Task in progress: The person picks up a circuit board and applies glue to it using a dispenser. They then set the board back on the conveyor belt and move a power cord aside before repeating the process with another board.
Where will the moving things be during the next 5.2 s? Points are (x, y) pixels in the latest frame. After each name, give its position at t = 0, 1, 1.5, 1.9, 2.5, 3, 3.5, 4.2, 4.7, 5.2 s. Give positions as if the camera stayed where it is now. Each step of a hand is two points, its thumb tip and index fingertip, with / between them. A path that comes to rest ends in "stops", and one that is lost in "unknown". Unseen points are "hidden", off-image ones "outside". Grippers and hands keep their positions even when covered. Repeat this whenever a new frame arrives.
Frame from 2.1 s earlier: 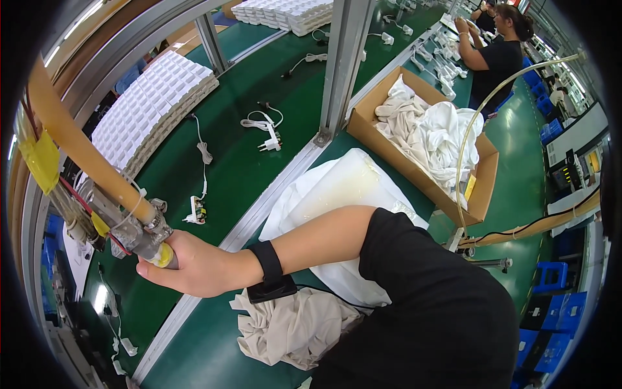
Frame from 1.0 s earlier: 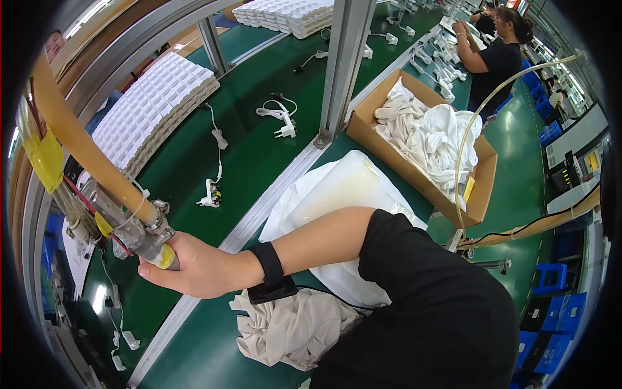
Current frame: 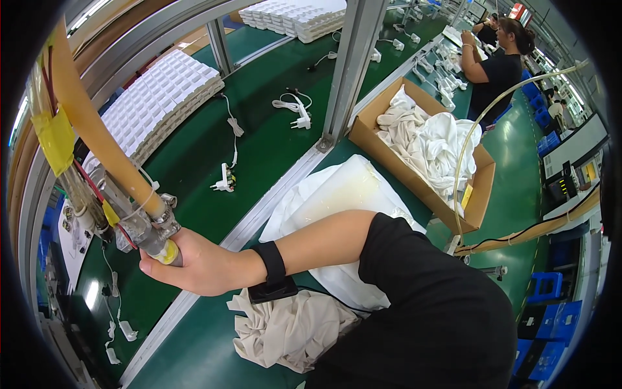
glue dispenser with red switch: (155, 238) (155, 241) (154, 240) (151, 243) (147, 251) (147, 254) (134, 289) (127, 258) (130, 258) (132, 263)
white adapter with circuit board and cord: (128, 332) (128, 332) (128, 332) (128, 332) (128, 332) (128, 332) (138, 328) (175, 297) (221, 291) (215, 294)
left hand: outside/(133, 386) outside outside/(133, 388) outside outside unknown
right hand: (147, 270)/(149, 264) (145, 271)/(148, 269) (146, 269)/(146, 262) (145, 274)/(145, 267) (139, 281)/(140, 278) (137, 286)/(141, 286) (134, 309)/(136, 308) (124, 276)/(128, 275) (125, 265)/(134, 263) (127, 270)/(140, 267)

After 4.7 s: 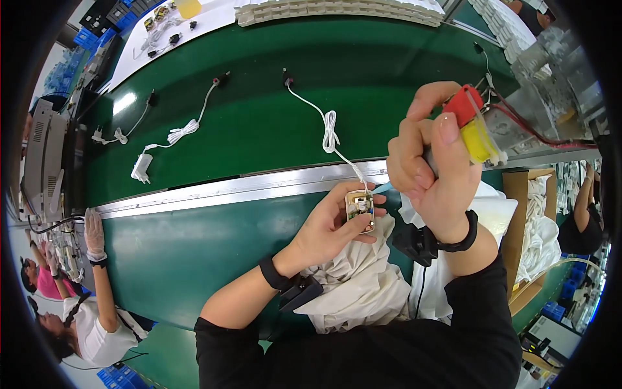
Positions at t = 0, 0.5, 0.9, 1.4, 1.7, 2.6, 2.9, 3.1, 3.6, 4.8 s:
glue dispenser with red switch: (507, 126) (490, 131) (499, 135) (482, 156) (486, 165) (504, 170) (530, 201) (536, 184) (572, 228) (502, 158)
white adapter with circuit board and cord: (360, 209) (360, 210) (354, 203) (345, 198) (351, 198) (355, 188) (328, 110) (379, 131) stops
white adapter with circuit board and cord: (142, 167) (142, 167) (142, 167) (142, 167) (142, 167) (142, 167) (142, 167) (170, 196) (266, 269) (356, 244)
left hand: (368, 217)/(374, 185) (367, 219)/(375, 185) (360, 209)/(367, 178) (348, 200)/(355, 171) (343, 193)/(358, 170) (352, 188)/(362, 158) (334, 141)/(326, 95) (231, 130)/(207, 91) (268, 191)/(278, 182) (362, 240)/(371, 203)
right hand: (448, 105)/(412, 108) (438, 114)/(412, 124) (450, 116)/(411, 122) (429, 159)/(400, 144) (427, 166)/(398, 148) (455, 167)/(405, 142) (476, 207)/(407, 156) (497, 198)/(440, 151) (536, 249)/(485, 208) (436, 153)/(408, 142)

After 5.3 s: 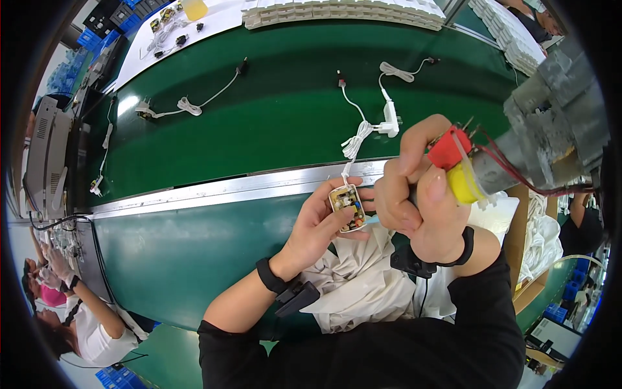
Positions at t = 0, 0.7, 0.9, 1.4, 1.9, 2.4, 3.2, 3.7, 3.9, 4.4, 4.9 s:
glue dispenser with red switch: (494, 169) (477, 189) (467, 190) (499, 177) (521, 182) (525, 186) (503, 159) (488, 163) (494, 163) (476, 203) (466, 218)
white adapter with circuit board and cord: (347, 208) (347, 213) (342, 214) (350, 207) (335, 138) stops
white adapter with circuit board and cord: (145, 111) (145, 111) (145, 111) (145, 111) (145, 111) (164, 139) (339, 250) (345, 241) (345, 240) (321, 233) (320, 237)
left hand: (351, 209)/(358, 180) (343, 208)/(361, 182) (341, 207)/(361, 182) (350, 201)/(362, 170) (260, 105)/(258, 79) (176, 140)/(175, 132) (363, 241)/(368, 209) (363, 242)/(369, 209) (362, 240)/(368, 208) (344, 225)/(351, 197) (339, 223)/(355, 198)
right hand: (444, 164)/(410, 150) (428, 191)/(392, 164) (419, 203)/(384, 172) (455, 189)/(400, 151) (468, 190)/(417, 159) (475, 192)/(426, 163) (447, 154)/(408, 149) (438, 163)/(400, 151) (438, 162)/(400, 145) (420, 222)/(396, 189) (404, 241)/(387, 200)

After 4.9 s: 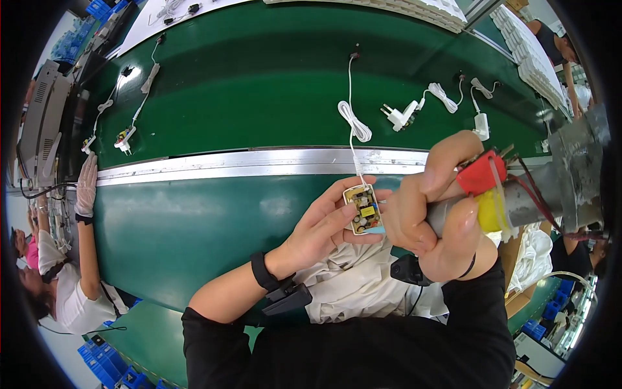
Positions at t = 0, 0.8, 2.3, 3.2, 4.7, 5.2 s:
glue dispenser with red switch: (525, 199) (538, 197) (573, 202) (531, 178) (501, 236) (542, 221)
white adapter with circuit board and cord: (363, 209) (365, 213) (417, 135) stops
white adapter with circuit board and cord: (124, 140) (124, 140) (341, 252) (372, 240) (357, 227) (366, 202)
left hand: (354, 204)/(371, 178) (357, 204)/(375, 176) (325, 201)/(336, 177) (375, 244)/(381, 204) (342, 214)/(370, 192) (358, 185)/(378, 164)
right hand: (473, 216)/(433, 176) (500, 212)/(433, 157) (531, 188)/(494, 172) (489, 161)/(448, 154) (462, 245)/(416, 193) (511, 227)/(441, 172)

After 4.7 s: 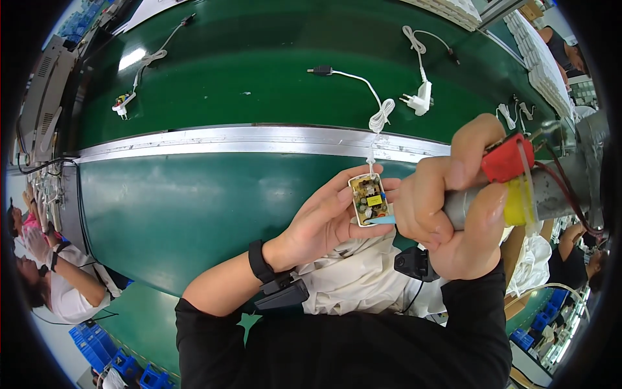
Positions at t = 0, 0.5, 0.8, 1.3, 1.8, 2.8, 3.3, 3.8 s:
glue dispenser with red switch: (546, 193) (579, 182) (585, 203) (584, 186) (593, 190) (573, 116) (555, 106) (557, 113)
white adapter with circuit board and cord: (368, 199) (380, 171) (445, 39) (423, 86) stops
white adapter with circuit board and cord: (122, 104) (122, 104) (122, 104) (122, 104) (162, 82) (379, 180) (382, 186) (389, 187)
left hand: (350, 185)/(380, 167) (371, 153)/(392, 135) (446, 70)/(445, 30) (296, 45)/(279, 24) (171, 82)/(162, 83) (378, 194)/(384, 155) (385, 205)/(395, 161) (389, 205)/(399, 162)
right hand: (511, 197)/(445, 150) (557, 180)/(474, 124) (567, 187)/(490, 143) (568, 176)/(508, 136) (570, 184)/(521, 147) (529, 81)/(483, 76) (514, 76)/(475, 81) (506, 81)/(475, 81)

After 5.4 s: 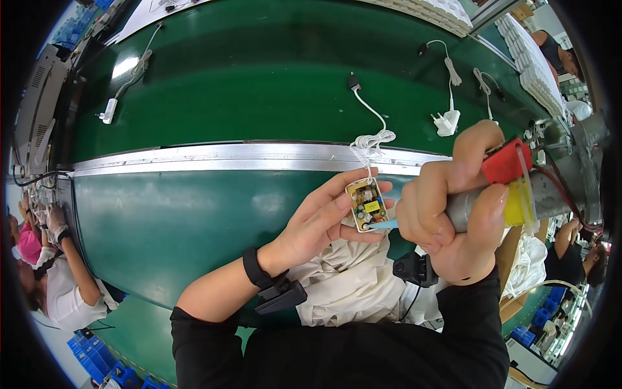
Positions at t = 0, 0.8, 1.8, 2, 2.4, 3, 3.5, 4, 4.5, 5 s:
glue dispenser with red switch: (544, 193) (602, 209) hidden (603, 210) (584, 180) (574, 161) (567, 159) (568, 155) (565, 183) (557, 203)
white adapter with circuit board and cord: (367, 204) hidden (427, 97) stops
white adapter with circuit board and cord: (108, 111) (108, 111) (114, 107) (129, 96) (330, 168) (366, 215) (367, 217) (364, 210) (352, 200) (366, 205)
left hand: (350, 193)/(375, 171) (374, 98)/(373, 52) (106, 114)/(98, 109) (121, 104)/(117, 103) (336, 176)/(357, 157) (379, 227)/(390, 190) (381, 230)/(395, 192) (374, 220)/(387, 184) (359, 204)/(372, 168) (354, 189)/(382, 170)
right hand: (513, 200)/(456, 166) (595, 215)/(554, 176) (599, 217)/(579, 203) (592, 209)/(569, 195) (560, 160)/(536, 151) (543, 135)/(493, 117) (537, 136)/(487, 124) (543, 126)/(484, 119) (537, 174)/(472, 150) (525, 205)/(459, 158)

